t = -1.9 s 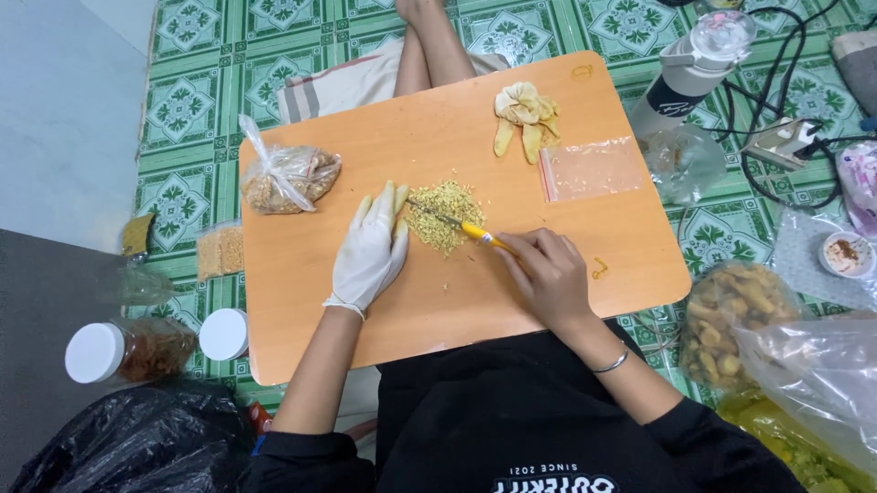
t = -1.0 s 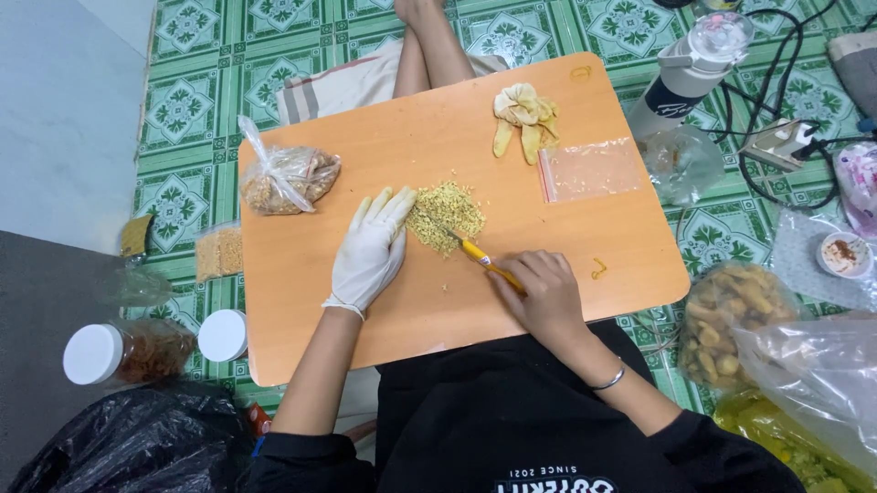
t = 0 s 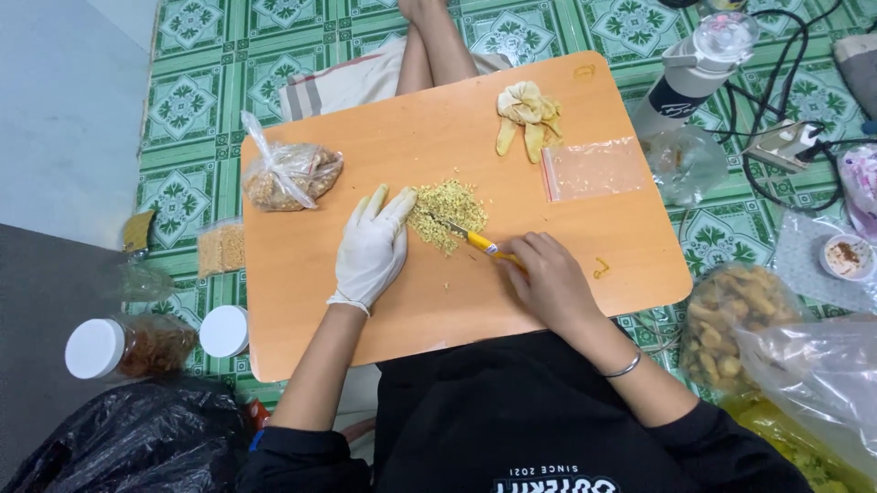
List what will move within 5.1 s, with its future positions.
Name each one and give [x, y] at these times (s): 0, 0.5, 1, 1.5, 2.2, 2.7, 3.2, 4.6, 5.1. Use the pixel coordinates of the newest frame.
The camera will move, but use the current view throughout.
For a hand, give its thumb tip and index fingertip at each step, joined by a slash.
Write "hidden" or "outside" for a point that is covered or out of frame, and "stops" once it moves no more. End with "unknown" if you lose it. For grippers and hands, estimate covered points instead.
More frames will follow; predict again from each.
yellow-handled knife: [474, 238] [469, 221] [478, 232] [480, 243] [489, 221] [487, 231] stops
left hand: [398, 223]/[417, 193] [402, 228]/[414, 187] [406, 228]/[421, 188] [401, 229]/[422, 194] [414, 211]/[436, 180] [411, 215]/[437, 182] stops
right hand: [504, 261]/[504, 256] [497, 234]/[496, 237] [507, 254]/[507, 249] [510, 266]/[509, 263] [518, 245]/[521, 243] [562, 407]/[591, 392] outside [523, 261]/[524, 248] [521, 262]/[523, 247]

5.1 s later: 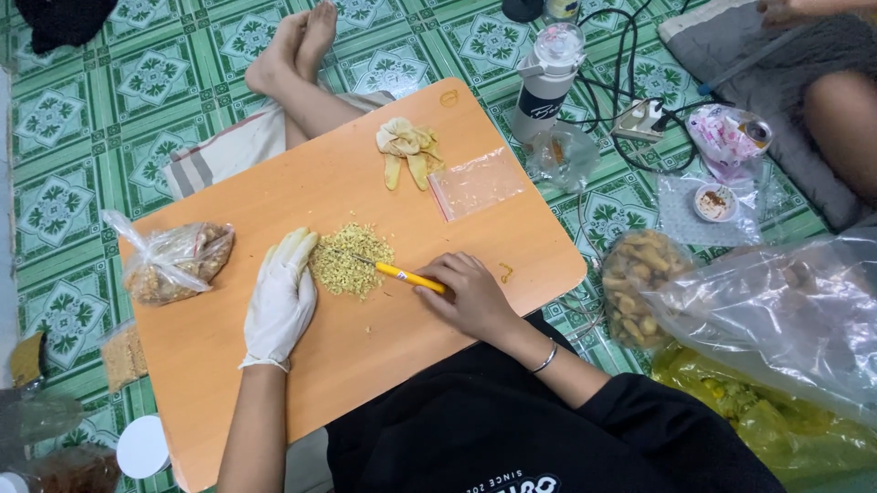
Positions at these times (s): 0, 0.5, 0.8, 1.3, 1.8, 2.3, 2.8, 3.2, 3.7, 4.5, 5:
right hand: [421, 291]/[420, 277] [421, 290]/[420, 278] [419, 289]/[421, 279] [410, 283]/[410, 273] [415, 300]/[421, 294] [415, 302]/[422, 298] [416, 293]/[419, 285] [416, 281]/[416, 273] [417, 282]/[417, 274] [413, 288]/[416, 280] [423, 269]/[423, 259]

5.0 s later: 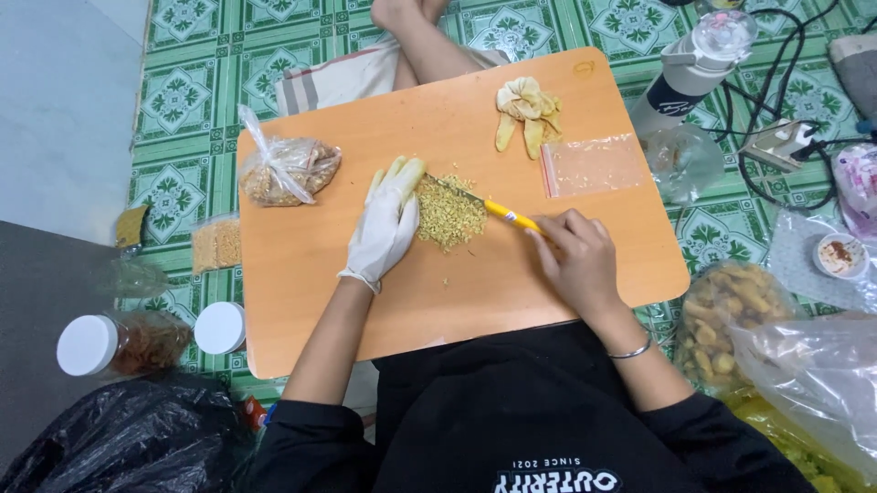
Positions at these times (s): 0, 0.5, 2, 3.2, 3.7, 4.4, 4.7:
left hand: [414, 201]/[425, 165] [417, 206]/[425, 170] [432, 204]/[434, 155] [416, 198]/[422, 174] [428, 201]/[426, 179] [438, 204]/[436, 174] [442, 205]/[441, 173]

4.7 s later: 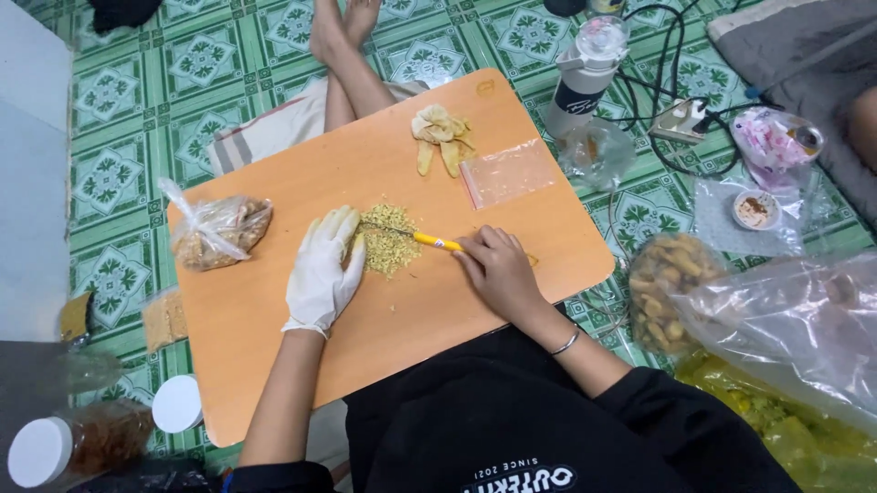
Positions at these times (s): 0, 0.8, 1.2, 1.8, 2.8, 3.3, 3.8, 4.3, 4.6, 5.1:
left hand: [364, 242]/[358, 213] [364, 247]/[351, 212] [363, 246]/[350, 208] [368, 244]/[349, 208] [371, 246]/[348, 207] [373, 246]/[351, 205] [373, 244]/[351, 205] [374, 245]/[351, 205] [375, 245]/[350, 205] [371, 245]/[344, 201]

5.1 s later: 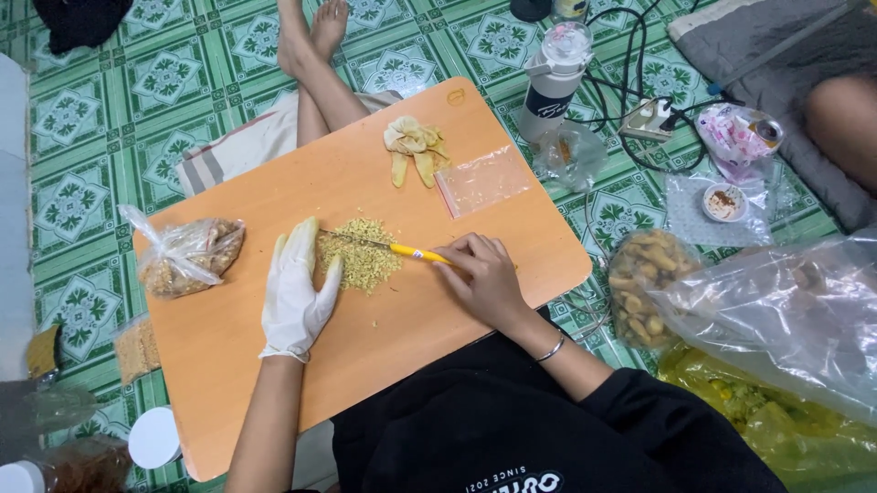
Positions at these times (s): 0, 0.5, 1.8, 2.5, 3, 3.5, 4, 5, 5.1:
left hand: [345, 263]/[315, 220] [343, 260]/[316, 221] [331, 258]/[318, 229] [334, 258]/[322, 230] [334, 258]/[324, 231] [330, 259]/[318, 228] [329, 257]/[326, 239] stops

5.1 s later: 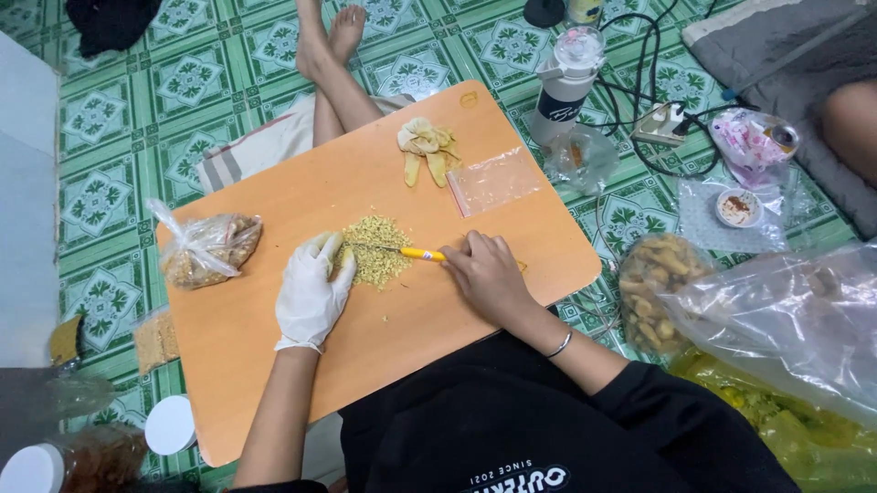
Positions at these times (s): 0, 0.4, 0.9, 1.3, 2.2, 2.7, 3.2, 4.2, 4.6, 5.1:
yellow-handled knife: [408, 252] [406, 252] [406, 257] [399, 254] [386, 254] [379, 265] [386, 270] stops
left hand: [351, 256]/[342, 237] [351, 257]/[343, 238] [351, 255]/[341, 236] [324, 250]/[333, 236] [329, 251]/[329, 232] [328, 251]/[328, 235] [339, 253]/[334, 234] [335, 254]/[301, 217] [337, 254]/[294, 216] [344, 256]/[336, 229]
right hand: [444, 262]/[443, 253] [444, 260]/[440, 253] [442, 268]/[439, 262] [439, 264]/[434, 256] [423, 267]/[418, 258] [412, 284]/[411, 274] [419, 291]/[420, 284] stops

